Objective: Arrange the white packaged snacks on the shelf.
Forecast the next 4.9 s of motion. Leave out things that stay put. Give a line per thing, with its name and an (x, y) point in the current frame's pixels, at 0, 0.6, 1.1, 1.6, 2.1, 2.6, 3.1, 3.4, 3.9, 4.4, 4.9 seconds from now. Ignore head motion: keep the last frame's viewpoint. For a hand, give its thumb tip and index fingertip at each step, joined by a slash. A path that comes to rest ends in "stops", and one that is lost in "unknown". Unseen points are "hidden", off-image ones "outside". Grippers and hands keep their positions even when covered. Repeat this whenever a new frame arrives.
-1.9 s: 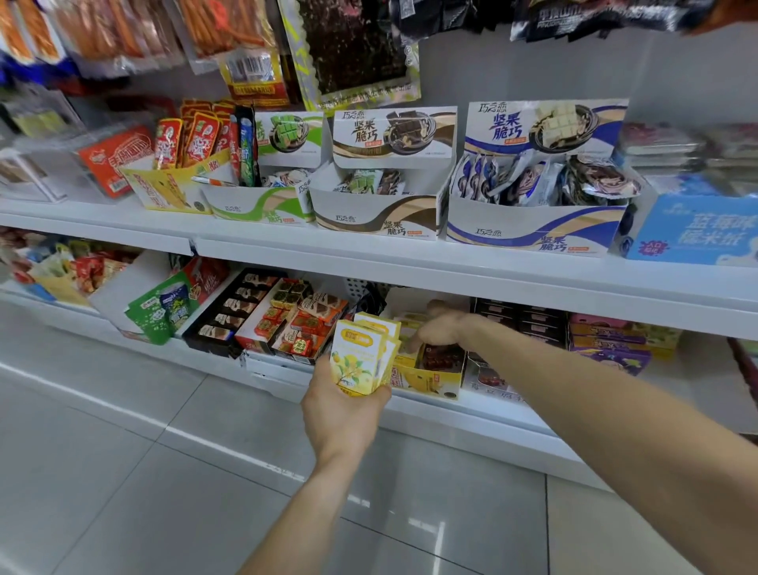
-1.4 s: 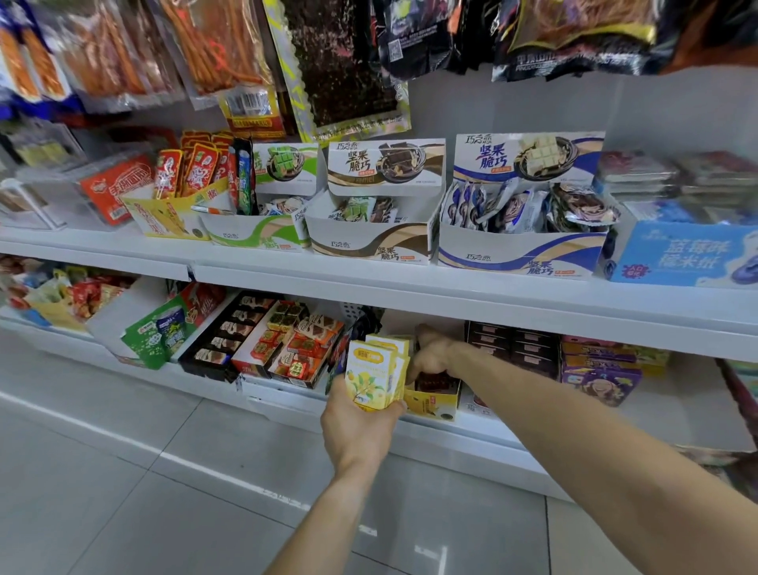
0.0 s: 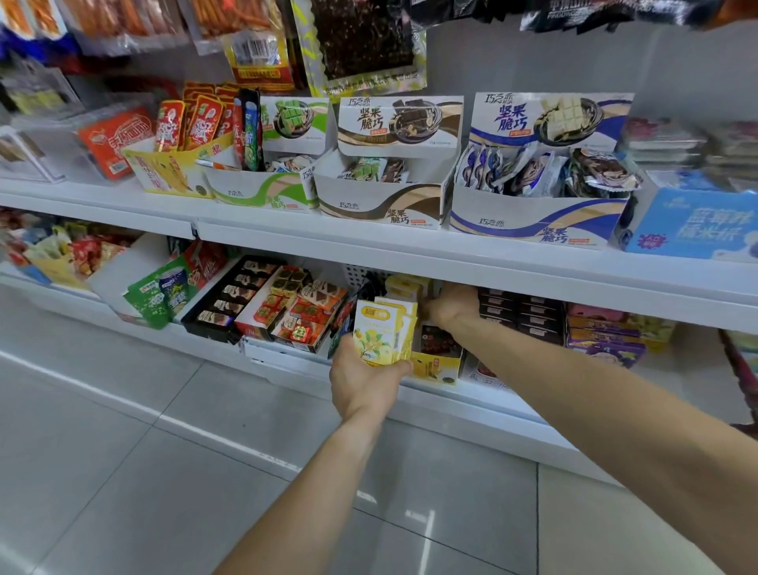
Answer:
stack of yellow and white candy boxes: (383, 331) (421, 314) (393, 323) (390, 324) (396, 316) (407, 322) (392, 328) stops
small dark brown candy box: (437, 340) (437, 340) (437, 340) (437, 340) (432, 330) (470, 325) (519, 352) (563, 351) (586, 374) (579, 338) (566, 336)
left hand: (412, 364)/(376, 344) (432, 348)/(373, 310) (400, 355)/(376, 329) (383, 343)/(388, 307) (384, 342)/(391, 313) (403, 338)/(410, 296) (399, 339)/(386, 295) (459, 388)/(459, 348) (540, 390)/(532, 383) (510, 399)/(506, 346) (502, 402)/(497, 352)
right hand: (428, 295)/(435, 292) (414, 331)/(436, 297) (393, 353)/(410, 309) (438, 318)/(432, 301) (428, 337)/(449, 324) (477, 340)/(485, 314) (518, 359)/(533, 332) (570, 362)/(585, 328) (599, 380)/(609, 349) (587, 343)/(577, 308) (576, 330)/(566, 296)

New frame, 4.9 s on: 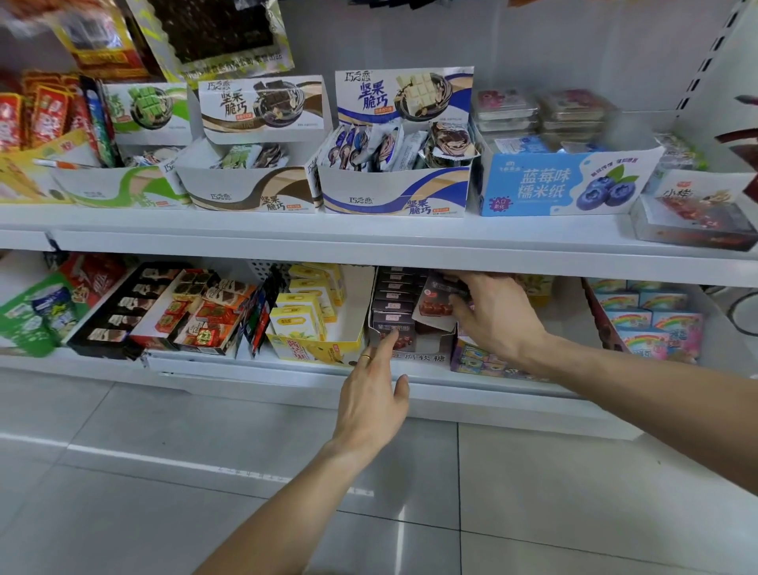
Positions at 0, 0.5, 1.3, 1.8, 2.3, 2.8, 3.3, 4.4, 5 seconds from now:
small dark brown candy box: (439, 301) (436, 300) (434, 305) (432, 310) stops
left hand: (402, 372)/(393, 326) (395, 369)/(386, 326) (396, 364)/(394, 310) (326, 345)/(315, 317) (294, 347)/(270, 317) (299, 357)/(275, 320) (303, 361)/(292, 330) (433, 366)/(440, 321) (464, 356)/(461, 354)
right hand: (455, 294)/(444, 264) (445, 297)/(436, 271) (446, 305)/(435, 277) (356, 312)/(355, 289) (316, 311)/(313, 295) (318, 332)/(320, 315) (325, 333)/(327, 315) (475, 408)/(467, 364) (508, 311)/(521, 288)

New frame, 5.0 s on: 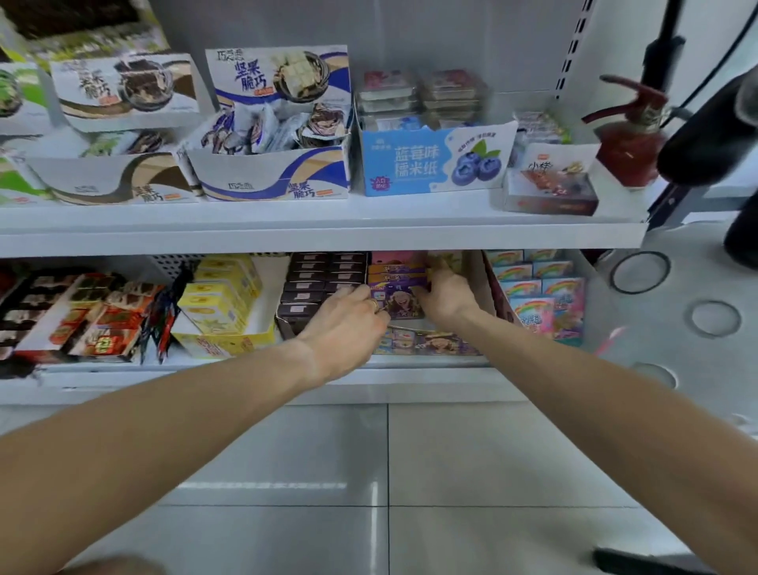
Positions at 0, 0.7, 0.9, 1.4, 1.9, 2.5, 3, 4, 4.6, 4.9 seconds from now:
single yellow candy box: (445, 262) (446, 279) (452, 290) (242, 295) (208, 303) hidden hidden hidden hidden hidden
bunch of white and blue snack packets: (275, 130) (275, 130) (275, 130) (275, 130) (275, 130) (275, 130) (275, 130) (267, 119) (291, 126) (287, 132)
white and brown snack packets: (323, 126) (323, 126) (323, 126) (323, 126) (323, 126) (323, 126) (323, 126) (361, 59) (334, 131) (364, 88)
left hand: (371, 336)/(368, 335) (409, 345)/(402, 289) (402, 346)/(400, 293) (215, 348)/(204, 325) (191, 355)/(173, 333) (281, 336)/(275, 294) (318, 280)/(315, 231) (250, 107)/(239, 78) (283, 141)/(291, 131) (283, 128)/(260, 91)
right hand: (415, 289)/(429, 267) (459, 280)/(454, 261) (492, 311)/(478, 297) (252, 297)/(250, 275) (211, 308)/(199, 286) (291, 334)/(294, 300) (395, 272)/(408, 229) (344, 27)/(348, 55) (339, 148)/(314, 106) (359, 71)/(351, 57)

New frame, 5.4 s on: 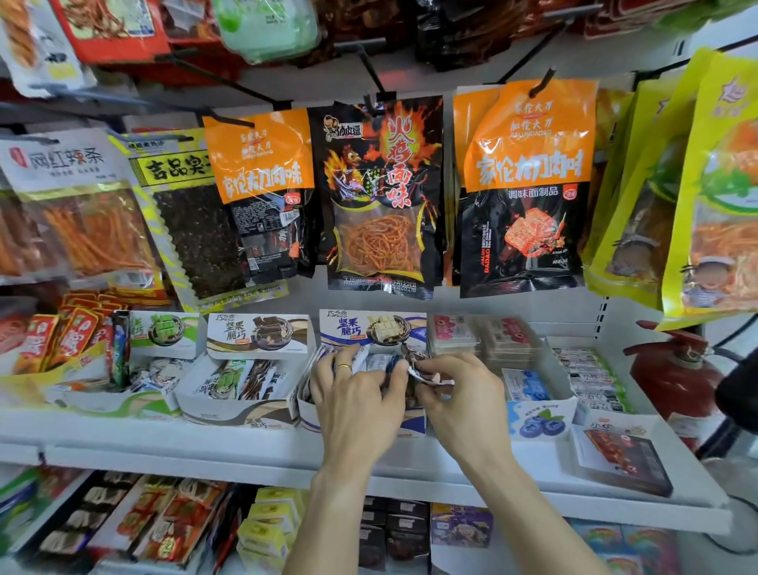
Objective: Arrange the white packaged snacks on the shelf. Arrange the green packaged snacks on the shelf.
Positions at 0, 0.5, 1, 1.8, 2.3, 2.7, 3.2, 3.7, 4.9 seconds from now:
bunch of white and blue snack packets: (370, 365) (346, 364) (341, 364) (361, 423) (505, 149) hidden hidden hidden (148, 371)
white and brown snack packets: (424, 375) (420, 358) (397, 360) (388, 434) (674, 9) hidden hidden hidden (169, 357)
green and white snack packet: hidden hidden hidden hidden outside hidden hidden hidden (144, 352)
left hand: (401, 364)/(392, 390) (362, 358)/(346, 338) (342, 364)/(328, 350) (373, 448)/(354, 385) unknown
right hand: (422, 387)/(415, 365) (420, 368)/(420, 344) (399, 357)/(394, 364) (328, 382)/(337, 392) unknown

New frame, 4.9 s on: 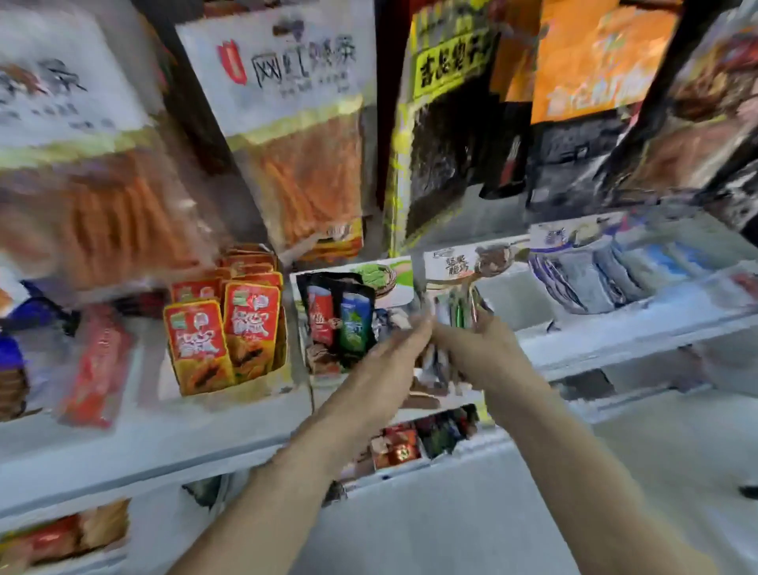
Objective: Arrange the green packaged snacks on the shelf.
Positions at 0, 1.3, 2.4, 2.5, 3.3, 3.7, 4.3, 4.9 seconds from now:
bunch of white and blue snack packets: (434, 332) (441, 302) (449, 315) (452, 315) (448, 309) (434, 349) (446, 371) (443, 377)
white and brown snack packets: (474, 314) (505, 322) (515, 321) (516, 319) (566, 299) (536, 285) (529, 297) (553, 294)
green and white snack packet: (457, 318) (474, 311) (485, 322) (486, 319) (540, 307) (506, 311) (506, 311) (500, 315)
left hand: (431, 313)/(448, 332) (470, 312)/(444, 288) (438, 292)/(476, 300) (441, 298)/(473, 303) (456, 294)/(449, 318) (446, 324)/(437, 331) (460, 353)/(449, 350) (461, 375)/(461, 368)
right hand: (411, 310)/(438, 329) (468, 306)/(468, 298) (482, 309)/(482, 301) (481, 308)/(486, 300) (538, 289)/(551, 299) (525, 296)/(538, 296) (493, 309)/(529, 304) (506, 311)/(538, 304)

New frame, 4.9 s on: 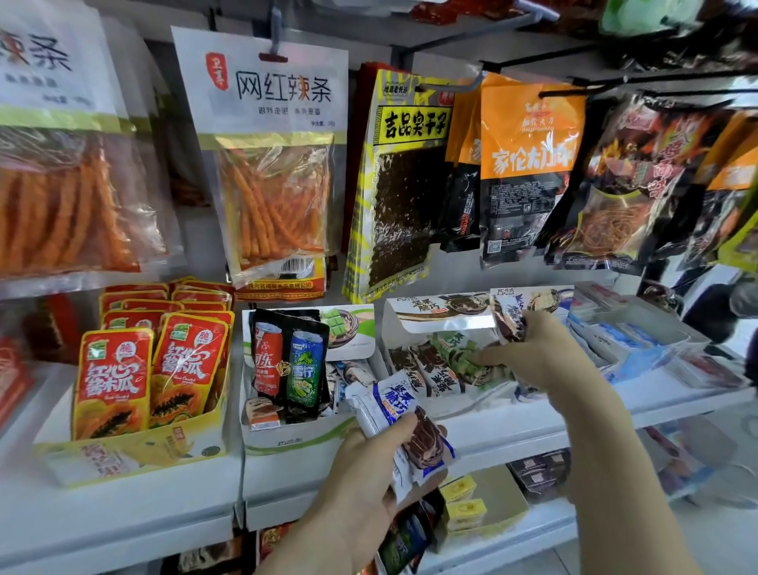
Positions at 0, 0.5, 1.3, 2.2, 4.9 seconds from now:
bunch of white and blue snack packets: (403, 429) (387, 423) (376, 426) (378, 421) outside
white and brown snack packets: (514, 320) (495, 393) (438, 362) (438, 367) hidden
green and white snack packet: (464, 359) (429, 417) (426, 429) (430, 429) outside
black packets with soda can pictures: (288, 362) (288, 362) (288, 362) (288, 362) (63, 486)
left hand: (424, 425)/(424, 420) (444, 421)/(438, 419) (438, 422)/(411, 417) (436, 423)/(415, 419) outside
right hand: (471, 357)/(503, 350) (454, 384)/(471, 389) (444, 363)/(449, 362) (487, 351)/(501, 352) outside/(22, 497)

